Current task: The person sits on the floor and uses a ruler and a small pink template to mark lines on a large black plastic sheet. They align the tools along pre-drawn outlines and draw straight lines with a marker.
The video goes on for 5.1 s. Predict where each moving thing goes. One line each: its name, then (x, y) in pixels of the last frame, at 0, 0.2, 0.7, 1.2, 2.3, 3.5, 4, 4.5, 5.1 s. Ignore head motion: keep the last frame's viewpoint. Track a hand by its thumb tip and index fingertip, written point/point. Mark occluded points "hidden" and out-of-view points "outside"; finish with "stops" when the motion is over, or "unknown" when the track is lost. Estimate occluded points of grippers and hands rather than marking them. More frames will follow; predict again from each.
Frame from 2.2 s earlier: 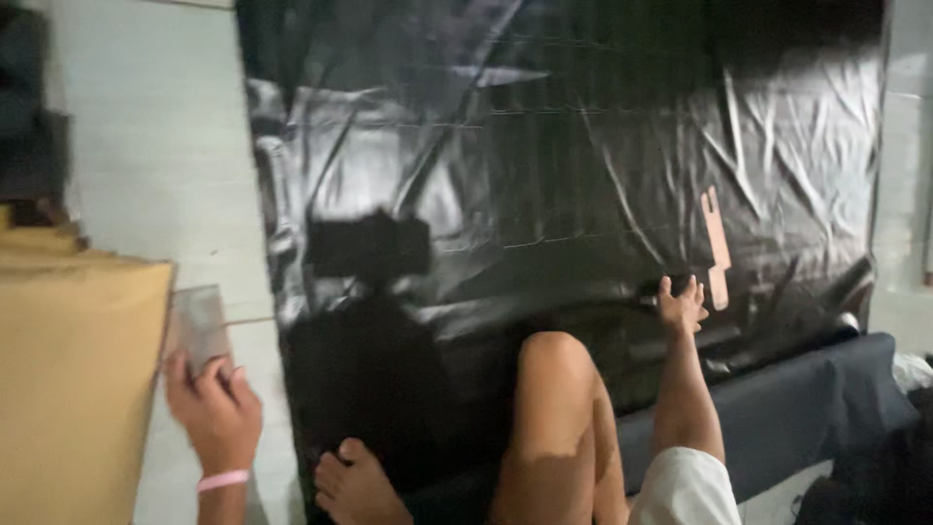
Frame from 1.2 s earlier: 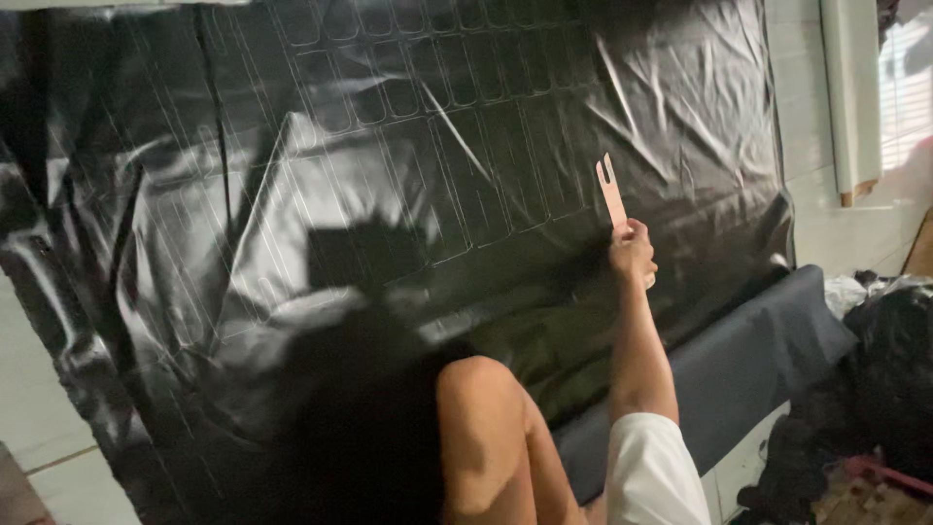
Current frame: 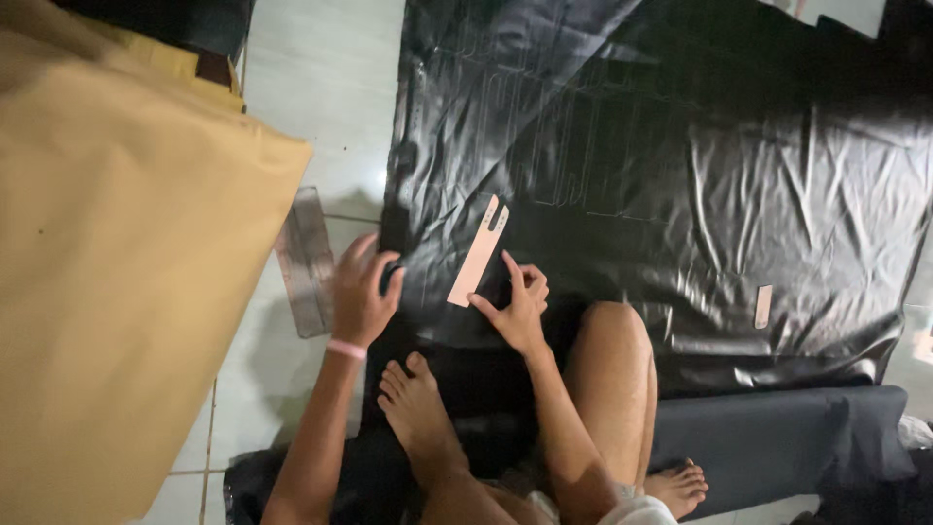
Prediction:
long pink forked template: (478, 252) (453, 255) (444, 254) (443, 257) (461, 262) (441, 256) (448, 258) (449, 256) (451, 235)
left hand: (401, 270)/(391, 254) (425, 276)/(420, 243) (427, 301)/(432, 241) (427, 303)/(431, 243) (429, 288)/(426, 241) (428, 305)/(430, 239) (448, 295)/(459, 264) (491, 320)/(482, 300) (464, 249)/(448, 230)
right hand: (472, 300)/(504, 258) (450, 306)/(472, 257) (442, 308)/(460, 260) (441, 309)/(459, 262) (453, 310)/(476, 262) (438, 306)/(457, 258) (485, 263)/(475, 251) (455, 307)/(440, 305) (478, 206)/(469, 200)

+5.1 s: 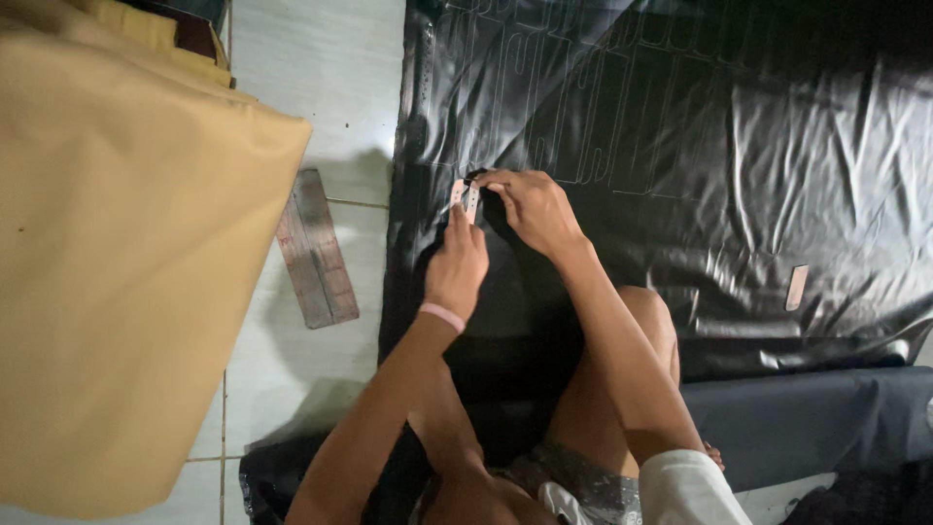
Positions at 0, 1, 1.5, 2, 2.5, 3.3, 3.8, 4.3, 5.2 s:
long pink forked template: (462, 216) (460, 242) (459, 241) (459, 243) (460, 235) (459, 231) (458, 232) (440, 241) (481, 235)
thin black marker pen: (477, 175) (488, 179) (465, 322) (485, 286) (488, 203) (482, 195) (465, 199) (476, 180) hidden
left hand: (476, 232)/(459, 210) (447, 278)/(464, 202) (442, 270)/(463, 200) (441, 259)/(464, 202) (454, 247)/(458, 226) (450, 249)/(455, 226) (452, 250)/(458, 225) (451, 250)/(453, 239) (465, 274)/(474, 216)
right hand: (492, 188)/(482, 181) (504, 188)/(497, 179) (488, 328)/(467, 310) (504, 290)/(493, 285) (503, 211)/(495, 205) (501, 193)/(493, 192) (483, 196)/(475, 195) (512, 189)/(500, 187) (478, 292)/(501, 231)

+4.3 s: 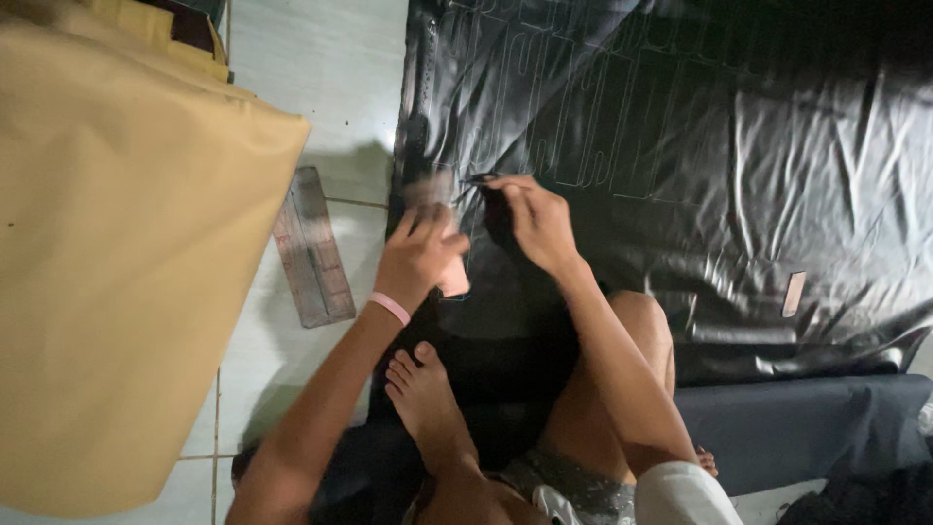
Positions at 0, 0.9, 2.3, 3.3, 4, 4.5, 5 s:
long pink forked template: (442, 241) (485, 234) (489, 225) stops
thin black marker pen: (480, 179) hidden hidden (524, 173) (520, 218) (486, 300) (481, 296)
left hand: (453, 250)/(455, 238) (467, 273)/(476, 215) (482, 292)/(495, 264) (497, 262)/(497, 254) (480, 269)/(483, 273) stops
right hand: (516, 189)/(503, 186) (480, 291)/(503, 230) (510, 262)/(501, 256) (540, 187)/(528, 178) (535, 242)/(526, 224) (497, 323)/(488, 308) (500, 310)/(491, 303)

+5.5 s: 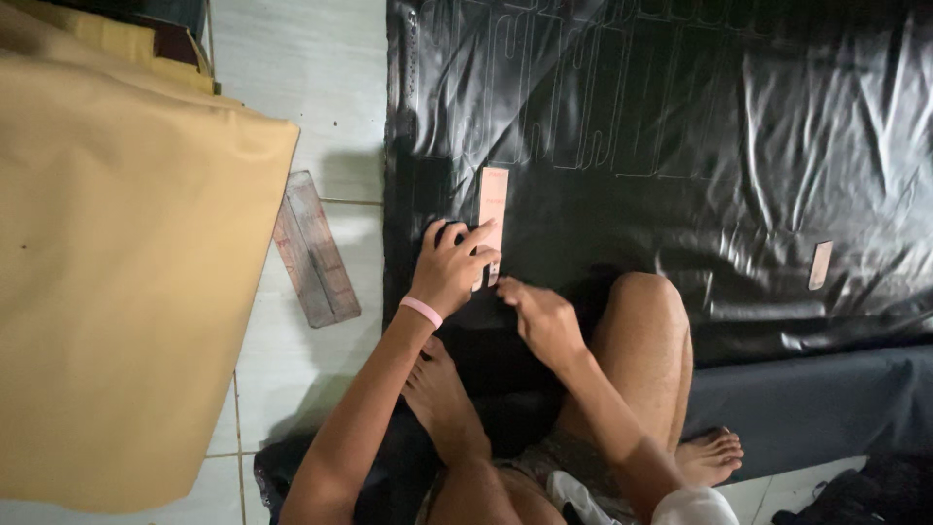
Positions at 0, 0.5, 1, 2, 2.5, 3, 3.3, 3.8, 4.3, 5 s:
long pink forked template: (491, 223) (492, 225) (498, 239) (557, 288) (646, 519) outside outside outside (616, 325) (598, 272)
thin black marker pen: (503, 284) (504, 278) (503, 268) (499, 265) hidden hidden hidden (568, 457) hidden hidden
left hand: (474, 267)/(490, 259) (473, 271)/(488, 261) (472, 268)/(490, 251) (464, 275)/(496, 246) (476, 302)/(453, 259) (547, 255)/(531, 212) (481, 279)/(474, 250) (413, 503)/(392, 435) (504, 277)/(501, 245) (509, 279)/(517, 219)
right hand: (519, 297)/(506, 287) (525, 287)/(515, 280) (526, 276)/(515, 272) (507, 278)/(500, 271) (660, 341)/(641, 328) (867, 439)/(843, 421) (799, 377)/(786, 362) (622, 396)/(631, 358) (535, 307)/(555, 257) (525, 291)/(535, 236)

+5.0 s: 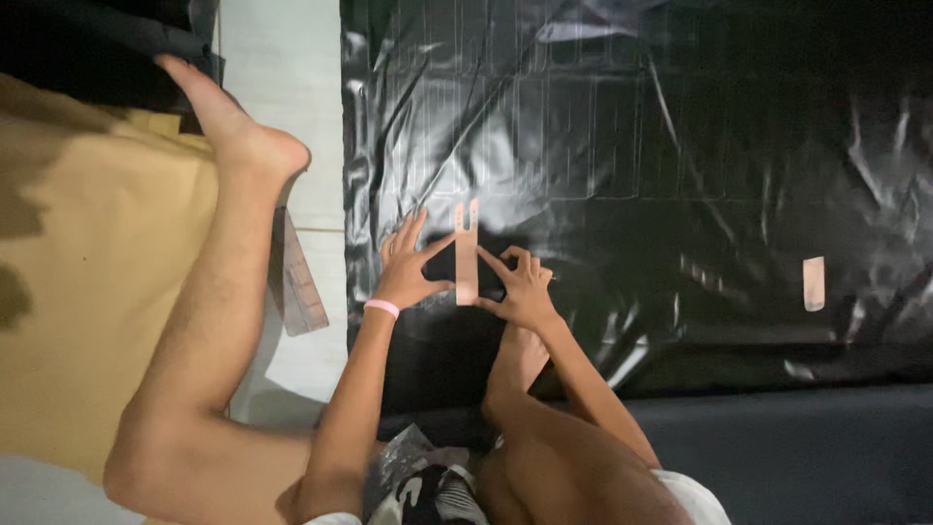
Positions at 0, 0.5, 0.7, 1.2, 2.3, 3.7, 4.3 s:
thin black marker pen: hidden hidden hidden hidden hidden (482, 196) (466, 312)
left hand: (454, 292)/(456, 234) (457, 296)/(460, 231) (457, 297)/(460, 231) (457, 290)/(457, 230) (480, 283)/(475, 267) (455, 293)/(468, 227) (454, 287)/(471, 231)
right hand: (476, 306)/(481, 252) (474, 305)/(483, 249) (476, 305)/(483, 250) (480, 295)/(489, 243) (487, 230)/(474, 226) (503, 205)/(487, 196) (490, 325)/(474, 314)

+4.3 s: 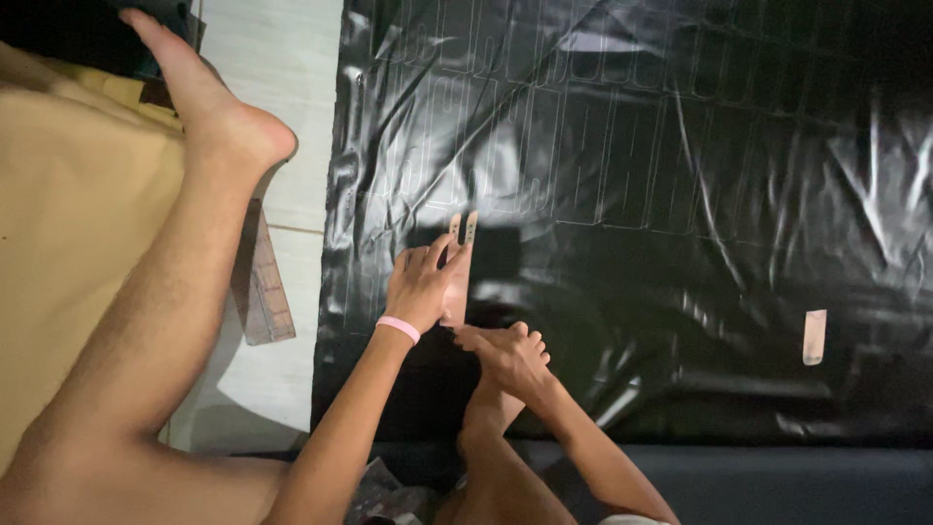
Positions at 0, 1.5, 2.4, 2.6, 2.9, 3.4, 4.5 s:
long pink forked template: (458, 271) (461, 268) (459, 271) (460, 269) (393, 269) (505, 284) (487, 277)
thin black marker pen: (456, 332) (485, 224) (471, 219) (478, 229) (551, 233) hidden hidden
left hand: (445, 304)/(468, 246) (447, 309)/(467, 261) (446, 310)/(466, 259) (443, 309)/(470, 262) (418, 268)/(414, 244) (487, 290)/(473, 248) (471, 329)/(480, 262)
right hand: (480, 348)/(464, 336) (497, 233)/(485, 222) (489, 226)/(477, 216) (492, 239)/(477, 228) (575, 252)/(565, 247) (512, 332)/(530, 288) (495, 331)/(501, 284)

